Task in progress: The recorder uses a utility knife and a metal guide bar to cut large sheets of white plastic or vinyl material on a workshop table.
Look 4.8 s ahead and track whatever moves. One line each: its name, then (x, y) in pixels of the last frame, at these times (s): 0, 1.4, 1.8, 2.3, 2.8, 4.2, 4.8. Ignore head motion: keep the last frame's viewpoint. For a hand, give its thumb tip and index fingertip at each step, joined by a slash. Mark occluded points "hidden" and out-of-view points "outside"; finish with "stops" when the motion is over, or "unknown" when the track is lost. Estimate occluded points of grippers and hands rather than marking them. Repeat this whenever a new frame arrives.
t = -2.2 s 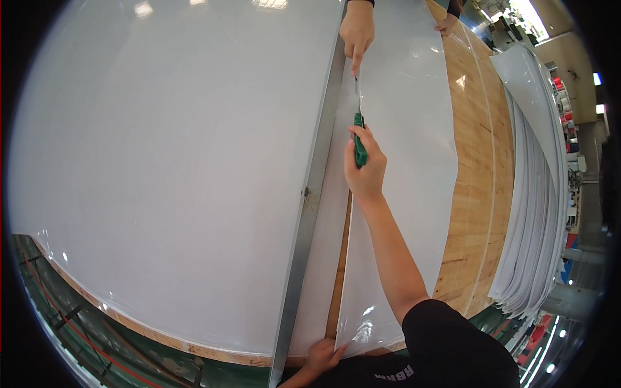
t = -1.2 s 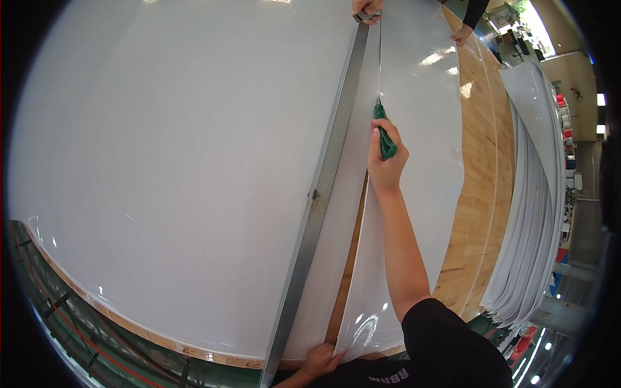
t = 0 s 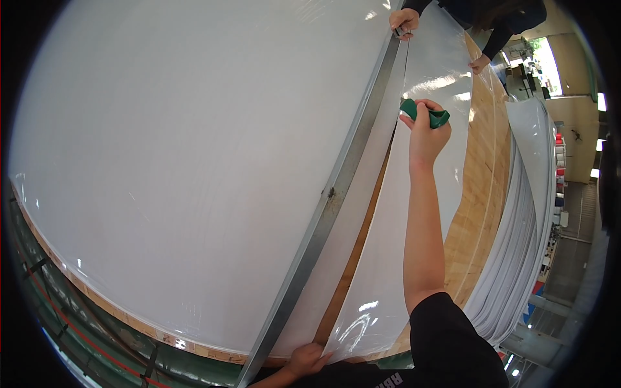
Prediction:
green utility knife: (423, 113) (427, 283) stops
narrow white plastic strip: (398, 209) (426, 201) (440, 212) (431, 207) (436, 209) (439, 193) (438, 192)
left hand: (332, 354)/(322, 357) (336, 351)/(327, 349) (341, 353)/(332, 352) (348, 356)/(339, 354) (350, 357)/(341, 354) (402, 224)/(403, 211) (399, 227)/(403, 213)
right hand: (423, 106)/(419, 105) (414, 286)/(419, 281) unknown

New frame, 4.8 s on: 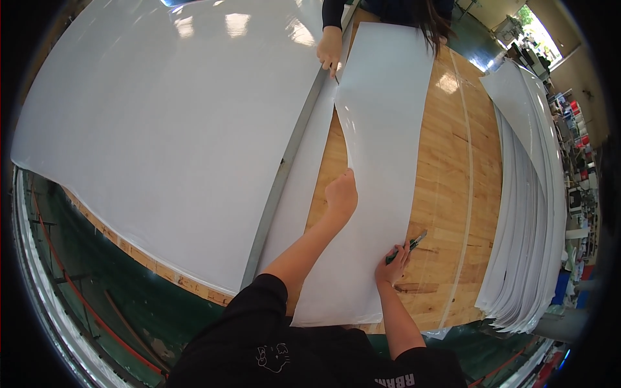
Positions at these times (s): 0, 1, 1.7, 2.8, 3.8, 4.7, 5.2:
green utility knife: (407, 247) (406, 248) (405, 246) hidden (555, 339) (535, 317) (542, 312)
narrow white plastic strip: (381, 158) (382, 160) (380, 158) (436, 199) (582, 277) (577, 192) (575, 251)
left hand: (346, 186)/(347, 175) (345, 187)/(345, 174) (343, 187)/(346, 174) (368, 298)/(365, 294) (520, 352)/(516, 345) (256, 328)/(229, 311) (287, 294)/(271, 268)
right hand: (393, 252)/(398, 247) (393, 253)/(397, 247) (392, 252)/(396, 247) (393, 350)/(408, 331) (555, 340)/(558, 337) (532, 320)/(541, 307) (541, 313)/(544, 311)

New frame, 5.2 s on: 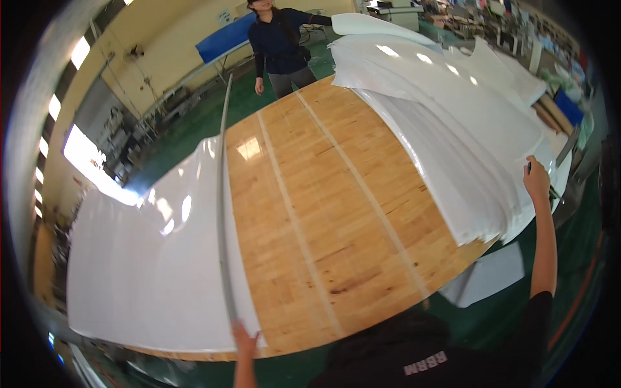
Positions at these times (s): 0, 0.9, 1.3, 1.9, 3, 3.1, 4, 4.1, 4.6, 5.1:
green utility knife: (530, 169) hidden hidden (499, 94) hidden hidden hidden hidden hidden hidden
narrow white plastic strip: (485, 82) (481, 65) (465, 65) (451, 67) (411, 54) (417, 51) (411, 40) (395, 37) (437, 63) (432, 70)
left hand: (265, 333)/(244, 319) (427, 230)/(424, 227) (509, 151)/(506, 145) (517, 149)/(502, 135) (521, 147)/(504, 135) (522, 146)/(506, 133) (518, 129)/(500, 123) (512, 102)/(487, 99) (493, 79)/(484, 82) (485, 79)/(482, 87)
right hand: (530, 171)/(532, 164) (538, 90)/(540, 89) (525, 100)/(523, 101) (487, 92)/(477, 86) (423, 48)/(417, 44) (423, 47)/(416, 43) (440, 37)/(437, 34) (433, 29)/(429, 27) (469, 63)/(467, 53) (491, 92)/(490, 96)

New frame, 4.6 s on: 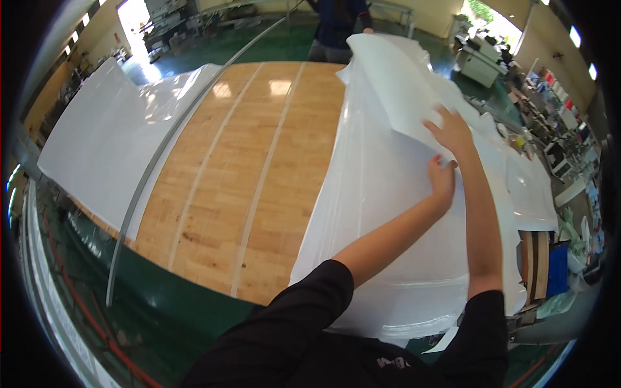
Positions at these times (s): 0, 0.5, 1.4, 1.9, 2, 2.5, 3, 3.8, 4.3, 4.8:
green utility knife: hidden hidden (537, 230) (441, 355) (444, 350) hidden hidden (389, 309) (199, 265) (152, 241)
narrow white plastic strip: (422, 107) (415, 111) (404, 130) (423, 175) (424, 161) (404, 173) (412, 180) (385, 152) stops
long metal guide bar: (159, 153) (159, 153) (159, 153) (159, 153) (159, 153) (159, 153) (159, 153) (159, 153) (159, 153) (127, 207)
large white plastic sheet: (107, 145) (107, 145) (107, 145) (107, 145) (107, 145) (107, 145) (107, 145) (107, 145) (107, 145) (93, 202)
left hand: (458, 164)/(448, 160) (453, 158)/(447, 164) (437, 194)/(441, 203) (334, 255)/(348, 242) (415, 228)/(430, 205) (404, 243)/(410, 218) unknown
right hand: (435, 125)/(444, 110) (450, 178)/(447, 182) (525, 221)/(529, 213) (423, 339)/(419, 332) (424, 336)/(419, 329) (409, 336)/(437, 312) (428, 301)/(456, 276) (368, 294)/(382, 269) (160, 265)/(162, 257) (141, 244)/(137, 241)

